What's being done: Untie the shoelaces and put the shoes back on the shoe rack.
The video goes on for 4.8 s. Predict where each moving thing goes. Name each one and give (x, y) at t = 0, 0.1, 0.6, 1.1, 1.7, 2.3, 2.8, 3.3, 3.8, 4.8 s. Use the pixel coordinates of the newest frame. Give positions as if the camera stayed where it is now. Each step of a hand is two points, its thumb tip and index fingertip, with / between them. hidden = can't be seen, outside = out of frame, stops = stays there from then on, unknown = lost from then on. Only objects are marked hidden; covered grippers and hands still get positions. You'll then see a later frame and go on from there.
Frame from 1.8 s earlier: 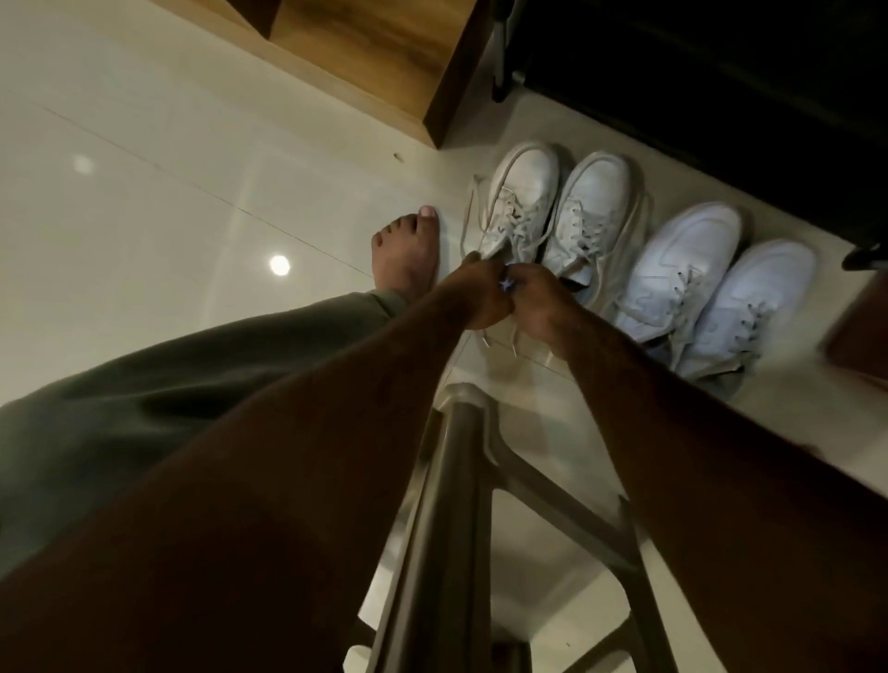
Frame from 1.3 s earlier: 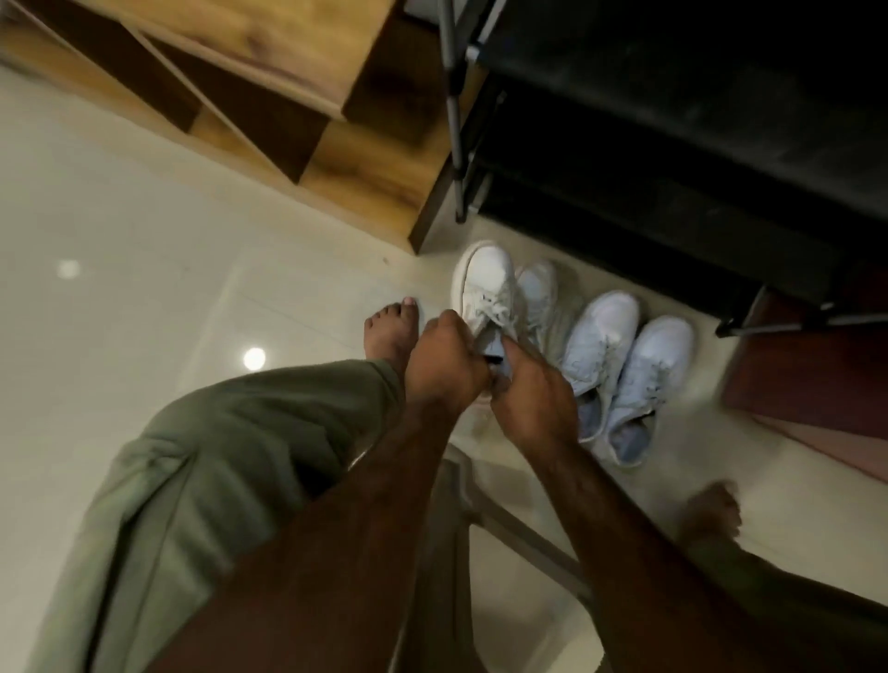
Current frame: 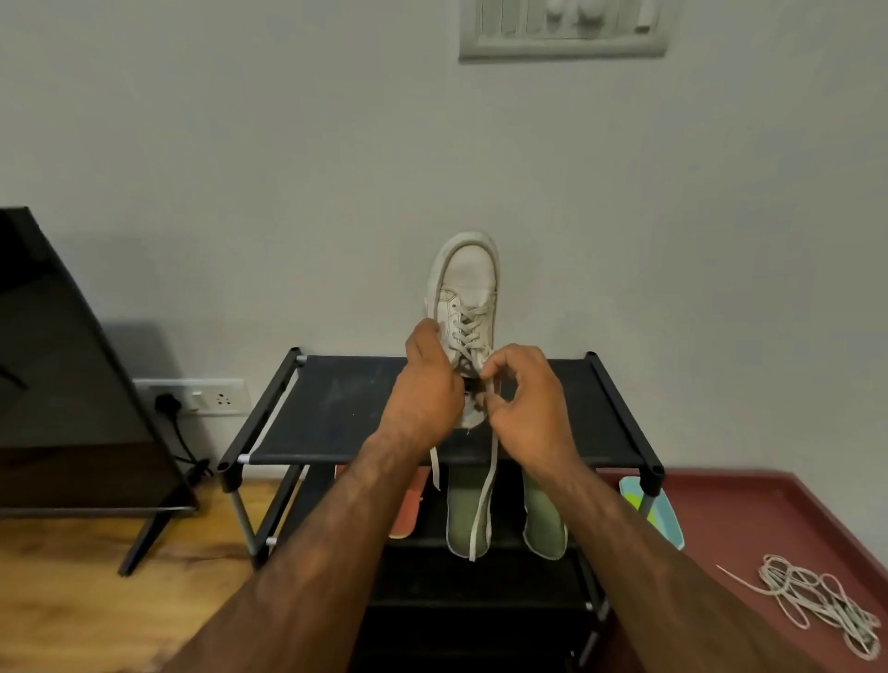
off-white sneaker with pink heel stripe: (465, 330) (457, 344) (448, 357) (454, 364) (453, 364) (451, 363) (460, 370) (467, 360) (456, 352) (451, 349)
left hand: (447, 374)/(439, 327) (444, 388)/(439, 351) (430, 406)/(426, 369) (443, 354)/(450, 343) (451, 373)/(447, 361) (432, 367)/(430, 354) (438, 367)/(451, 376) (454, 398)/(454, 380) (442, 372)/(443, 354) (455, 377)/(452, 366)
right hand: (487, 402)/(484, 379) (480, 412)/(477, 378) (458, 339)/(449, 328) (463, 344)/(459, 352) (465, 345)/(461, 347) (458, 367)/(454, 354) (482, 370)/(481, 360) (488, 368)/(479, 357) (468, 370)/(463, 360) (486, 361)/(477, 370)

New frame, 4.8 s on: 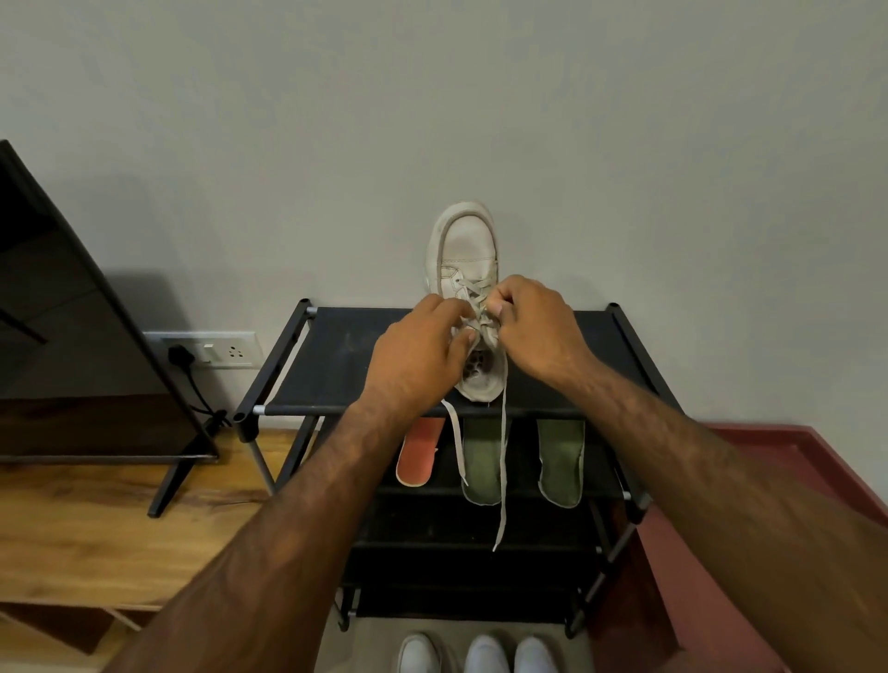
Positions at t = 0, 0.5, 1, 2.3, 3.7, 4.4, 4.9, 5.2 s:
off-white sneaker with pink heel stripe: (469, 298) (470, 301) (469, 298) (496, 289) (476, 386) (484, 397) (483, 401) (474, 399)
left hand: (474, 328)/(471, 317) (457, 321)/(452, 306) (451, 312)/(449, 320) (483, 326)/(489, 336) (478, 310)/(475, 318) (475, 330)/(471, 317) (465, 324)/(471, 331) (459, 341)/(459, 335)
right hand: (507, 311)/(497, 320) (487, 313)/(481, 310) (483, 316)/(490, 306) (488, 323)/(480, 334) (485, 251)/(472, 267) (518, 35)/(552, 59) outside/(537, 13) (510, 181)/(501, 201)

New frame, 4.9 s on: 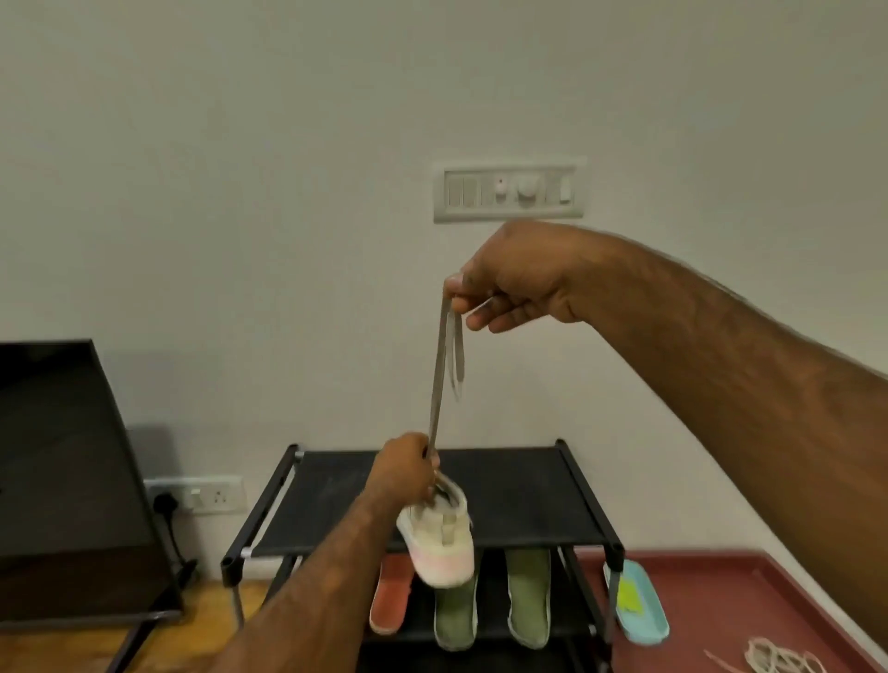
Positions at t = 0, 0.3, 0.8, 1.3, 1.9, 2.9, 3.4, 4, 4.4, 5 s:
off-white sneaker with pink heel stripe: (438, 526) (434, 525) (433, 520) (436, 519) (436, 520) (441, 526) (436, 521) (377, 497) (311, 487) (304, 498)
left hand: (429, 460)/(434, 466) (425, 475)/(425, 470) (415, 462)/(427, 467) (418, 513)/(412, 476) (426, 460)/(427, 440) (426, 497)/(423, 514) (426, 500)/(406, 506) (368, 466)/(349, 480) (297, 463)/(284, 471) (289, 476)/(279, 485)
right hand: (456, 283)/(450, 296) (448, 367)/(443, 380) (441, 475)/(450, 480) (446, 484)/(452, 485) (444, 474)/(453, 462) (457, 487)/(453, 497) (450, 497)/(448, 493) (396, 472)/(396, 476) (324, 463)/(329, 466) (316, 477)/(323, 488)

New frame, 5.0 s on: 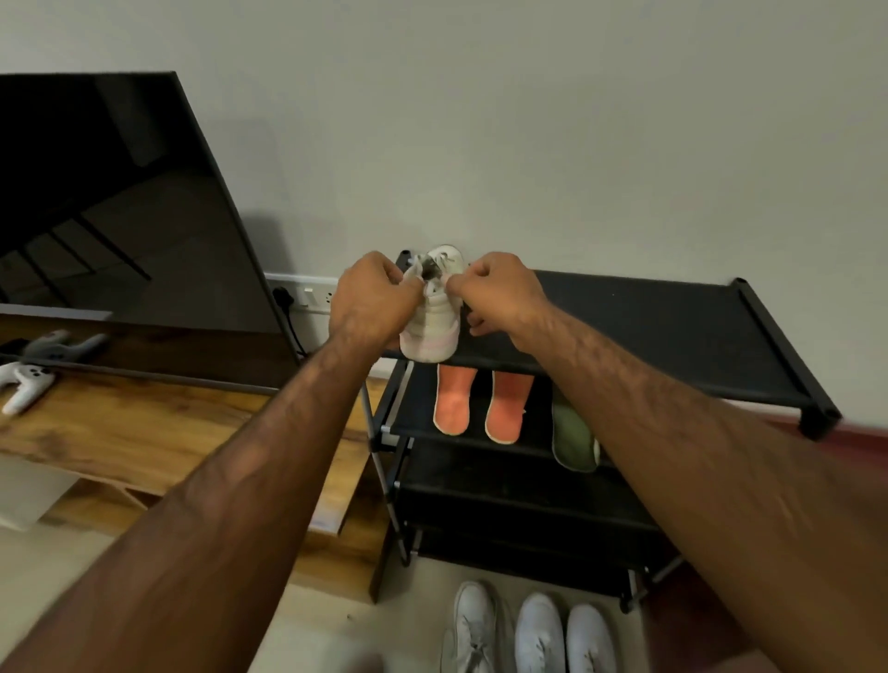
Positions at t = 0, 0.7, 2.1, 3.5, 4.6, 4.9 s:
off-white sneaker with pink heel stripe: (473, 633) (473, 633) (475, 631) (612, 263) (578, 263) (583, 270)
left hand: (420, 277)/(408, 285) (553, 625)/(552, 624) (480, 668)/(459, 651) (595, 312)/(582, 306) (585, 342)/(544, 294) (563, 346)/(544, 302)
right hand: (450, 282)/(458, 296) (564, 617)/(551, 622) outside/(472, 659) (664, 326)/(645, 308) (608, 257)/(588, 230) (616, 259)/(619, 247)

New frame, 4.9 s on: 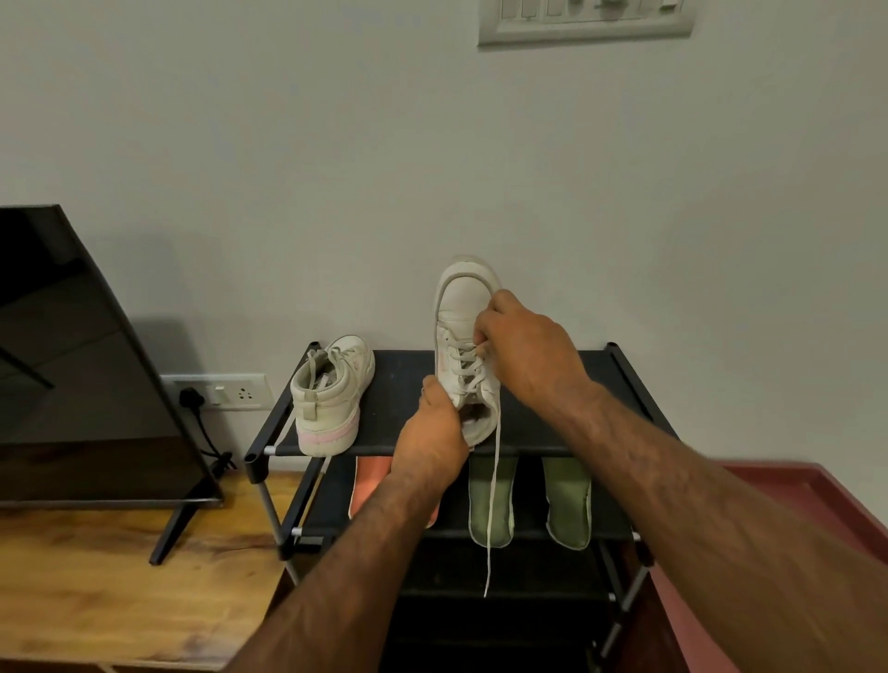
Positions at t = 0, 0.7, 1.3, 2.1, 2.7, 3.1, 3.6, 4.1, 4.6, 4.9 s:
off-white sneaker with pink heel stripe: (465, 354) (484, 358) (479, 355) (476, 353) (482, 353) (475, 353) (472, 350) (479, 350) (463, 347) (464, 345)
left hand: (455, 426)/(435, 385) (474, 358)/(473, 345) (459, 339)/(467, 345) (450, 337)/(463, 345) (465, 354)/(471, 343) (456, 355)/(457, 343) (454, 345)/(463, 347) (466, 363)/(471, 357) (445, 368)/(450, 359) (450, 355)/(457, 360)
right hand: (485, 344)/(486, 334) (496, 338)/(500, 325) (492, 346)/(492, 341) (509, 356)/(499, 340) (497, 344)/(496, 339) (486, 344)/(487, 341) (484, 384)/(473, 354) (494, 353)/(489, 352) (475, 365)/(471, 359) (475, 384)/(478, 364)

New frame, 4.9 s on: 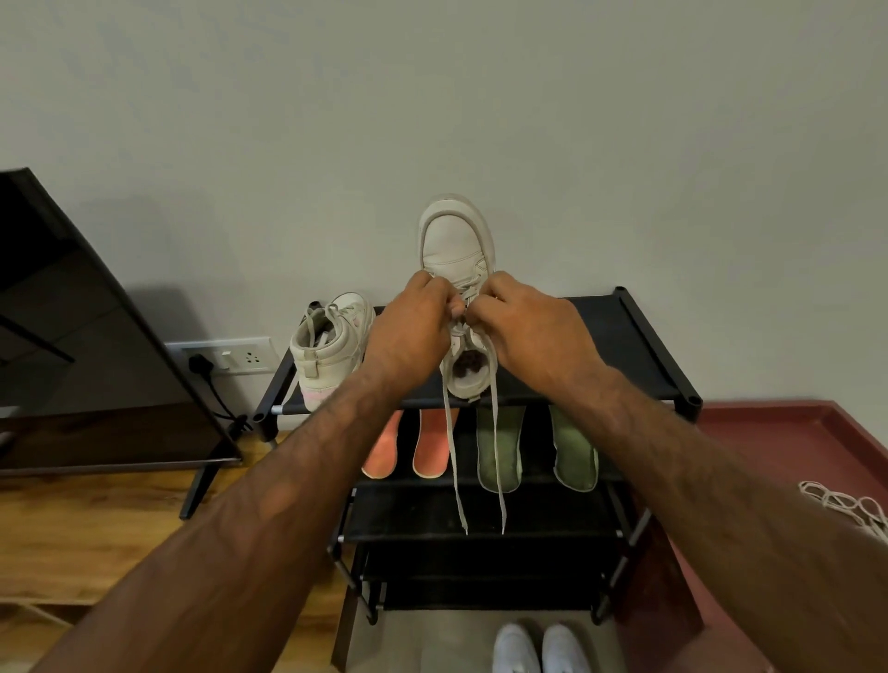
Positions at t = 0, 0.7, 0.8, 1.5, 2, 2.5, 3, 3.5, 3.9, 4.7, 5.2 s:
off-white sneaker with pink heel stripe: (462, 296) (437, 296) (434, 296) (452, 293) (454, 289) (471, 366) (470, 370) (475, 371) (480, 370) (477, 365) (471, 369)
left hand: (448, 307)/(456, 311) (442, 334)/(440, 327) (440, 330)/(440, 325) (447, 325)/(433, 310) (429, 289)/(436, 291) (430, 303)/(442, 306) (464, 288)/(469, 295) (472, 298)/(484, 304) (461, 295)/(473, 309) (467, 297)/(474, 305) (449, 301)/(460, 318)
right hand: (475, 335)/(477, 315) (469, 301)/(468, 303) (466, 301)/(464, 304) (466, 331)/(476, 324) (488, 278)/(487, 285) (484, 300)/(485, 302) (462, 282)/(465, 300) (476, 264)/(469, 283) (466, 231)/(457, 254) (492, 36)/(499, 81) (478, 167)/(483, 171)

